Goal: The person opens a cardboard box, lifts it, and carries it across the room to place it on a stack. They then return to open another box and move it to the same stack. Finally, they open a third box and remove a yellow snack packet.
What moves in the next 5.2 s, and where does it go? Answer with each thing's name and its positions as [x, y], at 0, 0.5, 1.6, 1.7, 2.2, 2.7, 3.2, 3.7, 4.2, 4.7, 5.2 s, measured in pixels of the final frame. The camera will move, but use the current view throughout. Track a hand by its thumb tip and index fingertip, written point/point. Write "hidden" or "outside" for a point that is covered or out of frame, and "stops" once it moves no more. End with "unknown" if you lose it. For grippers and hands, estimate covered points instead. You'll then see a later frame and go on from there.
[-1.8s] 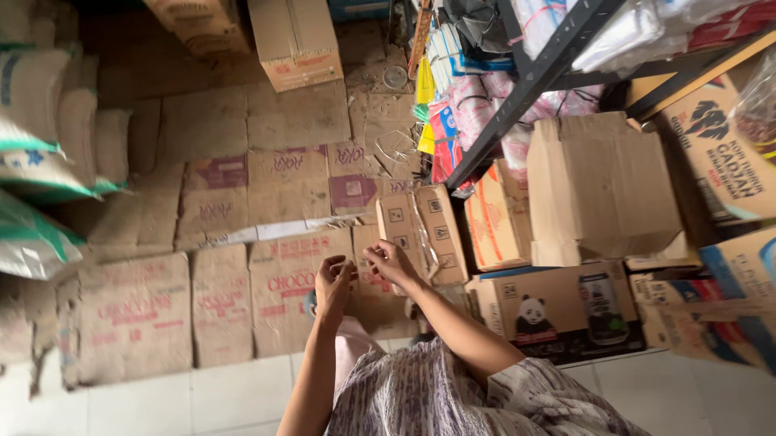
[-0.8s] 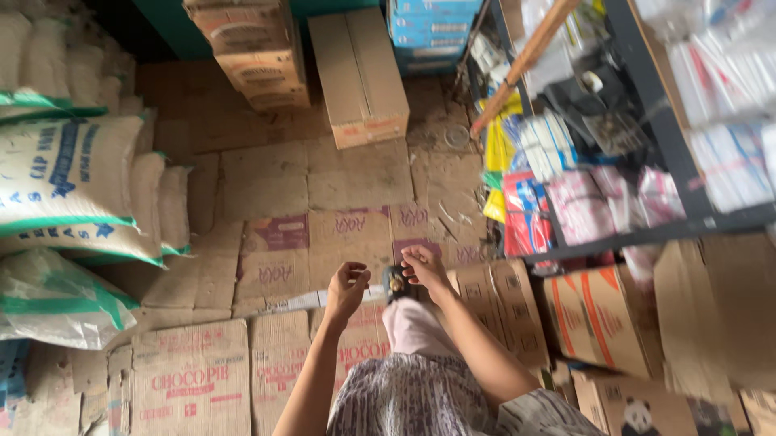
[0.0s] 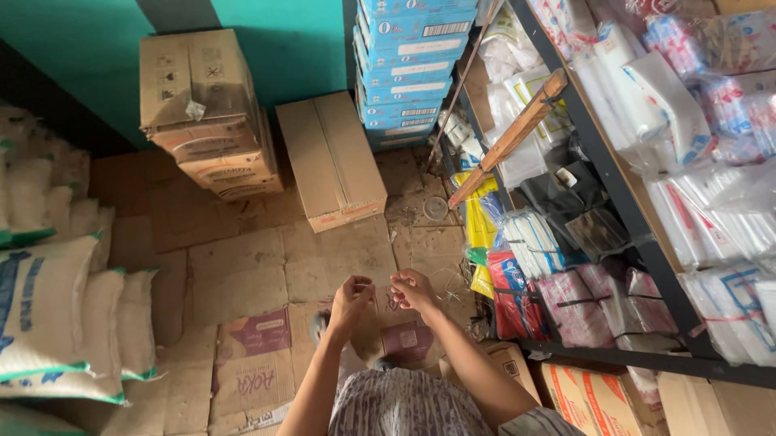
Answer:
brown cardboard box with red and green print: [331, 160] [331, 160] [331, 160] [331, 160] [331, 160] [331, 160] [339, 174] [340, 177] [339, 170] [337, 156] [334, 179]
left hand: [374, 283]/[372, 279] [343, 231]/[342, 229] [349, 227]/[338, 214] [351, 226]/[338, 213] [338, 216]/[338, 225] [325, 206]/[327, 221] [332, 209]/[339, 220] [330, 212]/[337, 220] [333, 209]/[339, 219] [327, 208]/[334, 213] [323, 239]/[324, 244]
right hand: [390, 277]/[389, 276] [354, 242]/[355, 243] [357, 212]/[374, 213] [356, 212]/[372, 217] [363, 206]/[364, 208] [361, 198]/[362, 201] [358, 199]/[360, 202] [355, 202]/[362, 209] [351, 197]/[351, 195] [344, 213]/[349, 193] [348, 226]/[346, 215]

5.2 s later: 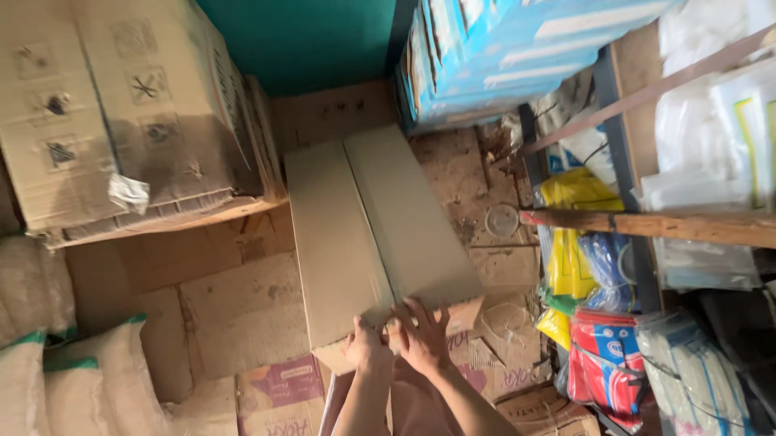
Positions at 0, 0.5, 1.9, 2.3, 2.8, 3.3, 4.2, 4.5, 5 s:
brown cardboard box with red and green print: [373, 242] [373, 259] [337, 219] [349, 217] [363, 231] [424, 265] outside outside outside
left hand: [355, 314]/[357, 319] [345, 236]/[342, 234] [354, 202]/[345, 200] [365, 207]/[354, 210] [383, 202]/[367, 219] [377, 232]/[378, 246] [501, 402]/[482, 396] outside outside
right hand: [397, 321]/[394, 305] [371, 278]/[378, 235] [380, 213]/[390, 197] [371, 215]/[387, 192] [380, 228]/[392, 204] [402, 281]/[406, 253] outside outside outside

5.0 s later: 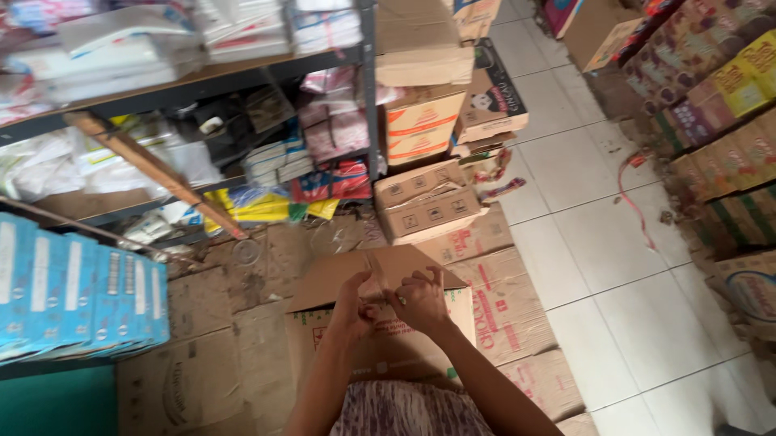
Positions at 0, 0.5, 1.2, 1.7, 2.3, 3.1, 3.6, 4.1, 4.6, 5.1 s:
brown cardboard box with red and green print: [378, 321] [470, 290] [535, 234] [564, 172] [602, 148] [667, 55] [616, 47] [623, 11] outside outside
left hand: [366, 271]/[369, 280] [462, 250]/[457, 263] [532, 197]/[530, 210] [558, 140]/[552, 170] [597, 68]/[590, 99] outside [623, 10]/[620, 24] outside outside outside
right hand: [388, 292]/[400, 301] [487, 272]/[492, 272] [563, 208]/[566, 214] [603, 140]/[605, 153] [620, 110]/[620, 116] [666, 13]/[670, 8] [616, 44]/[620, 42] outside outside outside

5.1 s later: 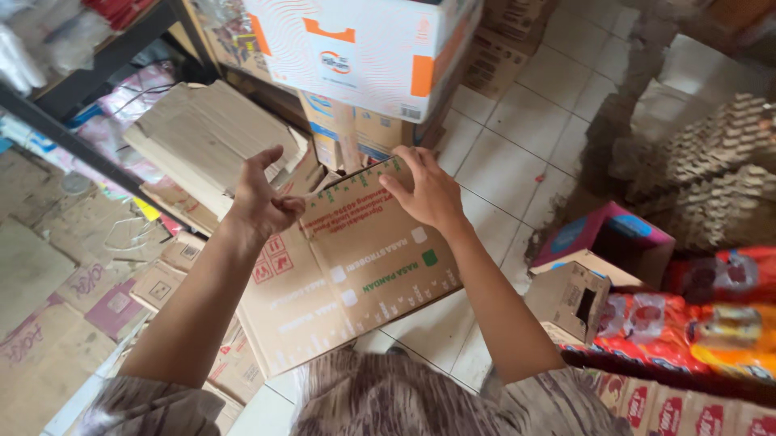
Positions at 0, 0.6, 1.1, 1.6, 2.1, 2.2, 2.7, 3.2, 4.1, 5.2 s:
brown cardboard box with red and green print: [346, 264] [323, 233] [329, 233] [313, 242] [291, 256] [287, 259] [299, 254] [310, 239] [329, 203] [377, 234]
left hand: [276, 150]/[296, 182] [294, 173]/[271, 168] [294, 184]/[263, 159] [265, 193]/[248, 165] [242, 195]/[232, 188] [243, 201]/[232, 197] [253, 212]/[251, 188] [255, 223]/[272, 186] [260, 214]/[272, 178] [315, 185]/[339, 131]
right hand: [385, 181]/[399, 153] [364, 154]/[368, 123] [377, 156]/[379, 124] [368, 151]/[367, 136] [330, 165]/[312, 167] [325, 158]/[305, 166] [356, 157]/[330, 164] [381, 147]/[351, 158] [414, 139]/[387, 151] [437, 190]/[444, 168]

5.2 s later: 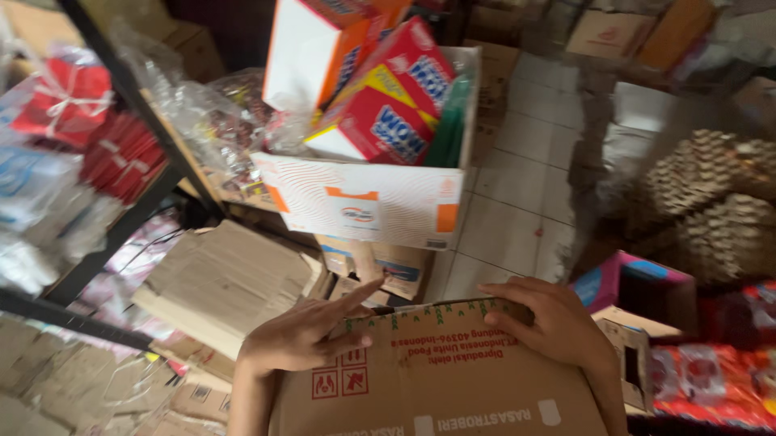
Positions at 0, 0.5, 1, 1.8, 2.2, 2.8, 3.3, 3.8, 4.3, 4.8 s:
brown cardboard box with red and green print: [436, 381] [565, 367] [682, 342] [674, 224] [642, 155] [641, 106] [680, 63] [668, 46] [642, 6] outside
left hand: [365, 344]/[374, 276] [510, 306]/[522, 244] [611, 274]/[606, 211] [629, 177]/[628, 129] [606, 116]/[612, 72] [607, 74]/[608, 37] [652, 35]/outside [641, 22]/outside outside outside
right hand: [485, 319]/[482, 288] [628, 303]/[624, 274] [740, 312]/[734, 258] [731, 211]/[730, 178] [695, 145]/[698, 115] [683, 90]/[680, 67] [714, 50]/[707, 32] [704, 35]/[701, 19] outside outside

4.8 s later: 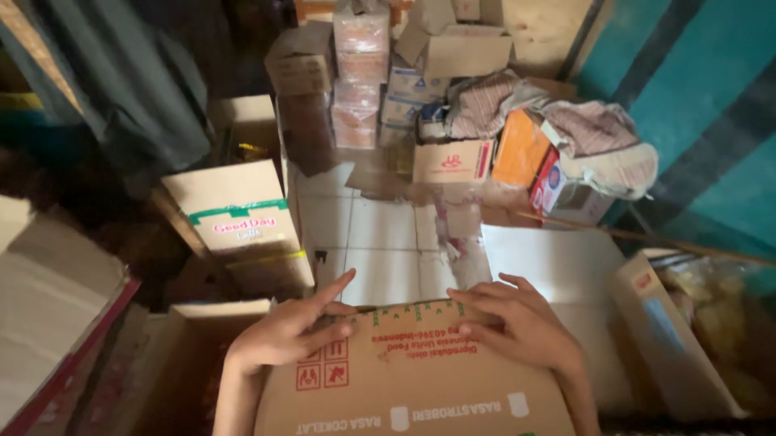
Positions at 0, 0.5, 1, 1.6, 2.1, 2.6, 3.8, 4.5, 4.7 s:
brown cardboard box with red and green print: [410, 378] [447, 258] [438, 215] [385, 151] [380, 121] [390, 78] [306, 61] [277, 32] [271, 12]
left hand: [348, 332]/[351, 269] [398, 229]/[395, 192] [393, 192]/[395, 161] [353, 128]/[361, 103] [352, 100]/[357, 81] [359, 70]/[360, 56] [278, 36]/[275, 21] [249, 48]/[229, 36] [249, 43]/[227, 27]
right hand: [463, 333]/[451, 295] [486, 224]/[474, 200] [475, 184]/[463, 161] [421, 134]/[414, 120] [409, 108]/[403, 95] [406, 62]/[398, 51] [331, 24]/[320, 41] outside/[270, 13] outside

